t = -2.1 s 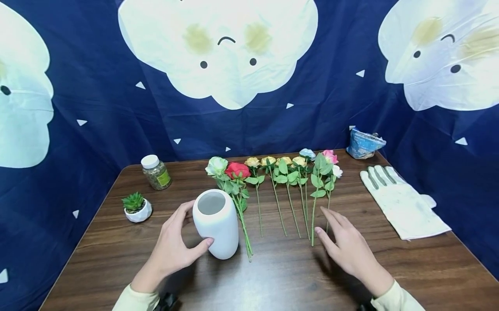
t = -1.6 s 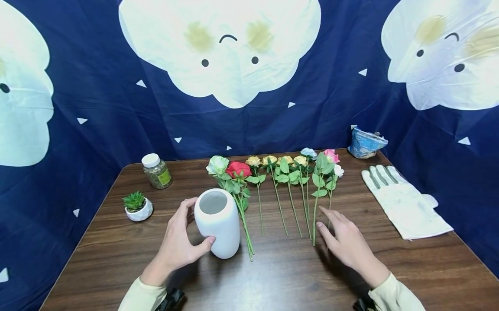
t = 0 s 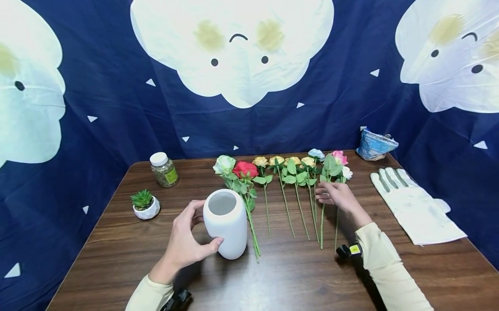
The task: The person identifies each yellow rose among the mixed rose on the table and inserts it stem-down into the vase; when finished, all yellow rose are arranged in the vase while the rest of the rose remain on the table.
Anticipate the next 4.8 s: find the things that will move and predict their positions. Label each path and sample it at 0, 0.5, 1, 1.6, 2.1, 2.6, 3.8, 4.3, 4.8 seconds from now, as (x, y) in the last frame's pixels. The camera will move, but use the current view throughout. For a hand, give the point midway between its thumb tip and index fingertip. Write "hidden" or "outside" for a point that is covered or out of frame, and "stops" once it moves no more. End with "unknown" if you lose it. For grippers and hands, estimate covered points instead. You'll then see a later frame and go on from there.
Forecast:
yellow rose: (310, 184) (310, 184) (310, 184) (310, 184) (310, 185) (311, 184) (318, 175) (319, 172) (323, 168)
right hand: (314, 185) (311, 186) (309, 188) (306, 194) (305, 197) (307, 196) (312, 187) (312, 185) (314, 180)

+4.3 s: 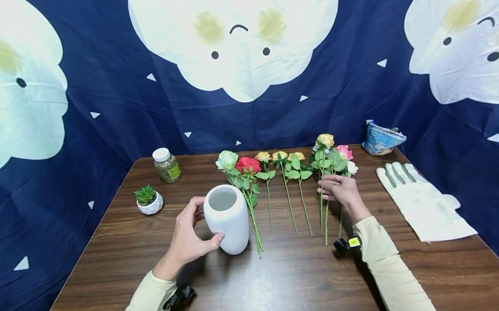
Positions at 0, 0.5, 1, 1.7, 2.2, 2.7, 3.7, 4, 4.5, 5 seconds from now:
yellow rose: (323, 168) (326, 164) (333, 160) (348, 158) (355, 155) (357, 155) (355, 151) stops
right hand: (316, 181) (317, 176) (321, 171) (330, 166) (334, 164) (338, 162) (334, 158) (333, 158) (329, 156) (328, 155)

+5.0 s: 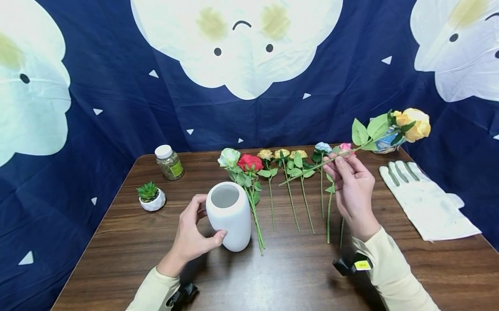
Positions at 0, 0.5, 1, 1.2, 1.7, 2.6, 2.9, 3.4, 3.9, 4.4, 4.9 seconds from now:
yellow rose: (360, 148) (359, 149) (360, 152) (356, 153) (355, 154) (353, 148) (345, 148) (338, 146) (310, 144) (288, 145) (270, 148)
right hand: (332, 154) (328, 155) (327, 159) (324, 160) (322, 163) (318, 158) (309, 159) (300, 157) (276, 156) (260, 160) (246, 166)

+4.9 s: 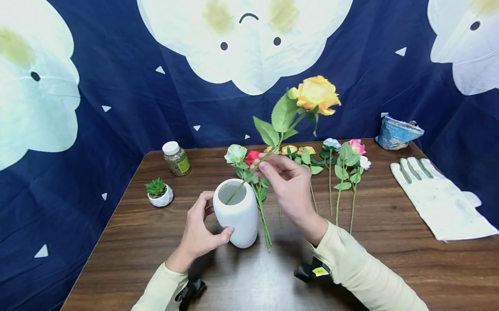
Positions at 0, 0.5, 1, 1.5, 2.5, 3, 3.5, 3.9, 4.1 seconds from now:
yellow rose: (278, 146) (256, 149) (242, 151) (233, 153) (222, 172) (224, 177) stops
right hand: (253, 164) (239, 166) (231, 166) (226, 170) (218, 180) (293, 153) (336, 144) (330, 152) (327, 153)

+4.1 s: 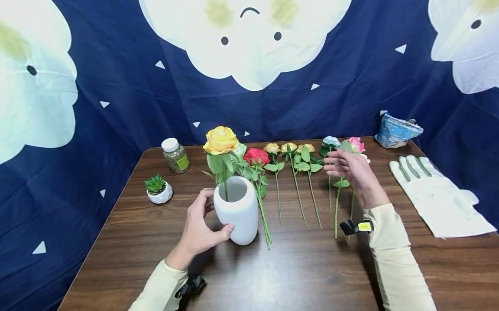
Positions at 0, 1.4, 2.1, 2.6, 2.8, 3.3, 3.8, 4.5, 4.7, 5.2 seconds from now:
yellow rose: (310, 175) (310, 175) (310, 175) (311, 174) (312, 173) (314, 171) (317, 166) (326, 157) (330, 156) (339, 152)
right hand: (327, 151) (312, 172) (308, 178) (307, 177) (307, 177) (306, 176) (307, 172) (316, 165) (319, 162) (325, 158)

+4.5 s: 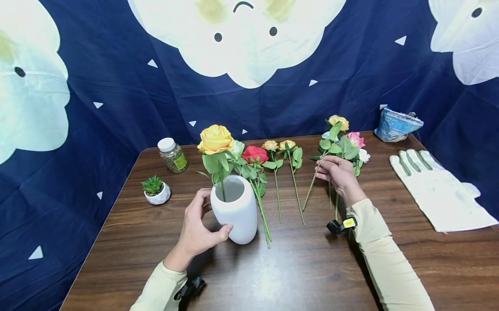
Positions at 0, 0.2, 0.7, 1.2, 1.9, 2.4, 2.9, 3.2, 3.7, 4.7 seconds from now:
yellow rose: (324, 155) (328, 153) (337, 148) (345, 144) (354, 134) (358, 129) (360, 129) (359, 130) (352, 135) (349, 138)
right hand: (315, 162) (318, 159) (324, 154) (328, 148) (334, 138) (335, 134) (335, 133) (332, 134) (320, 145) (308, 149)

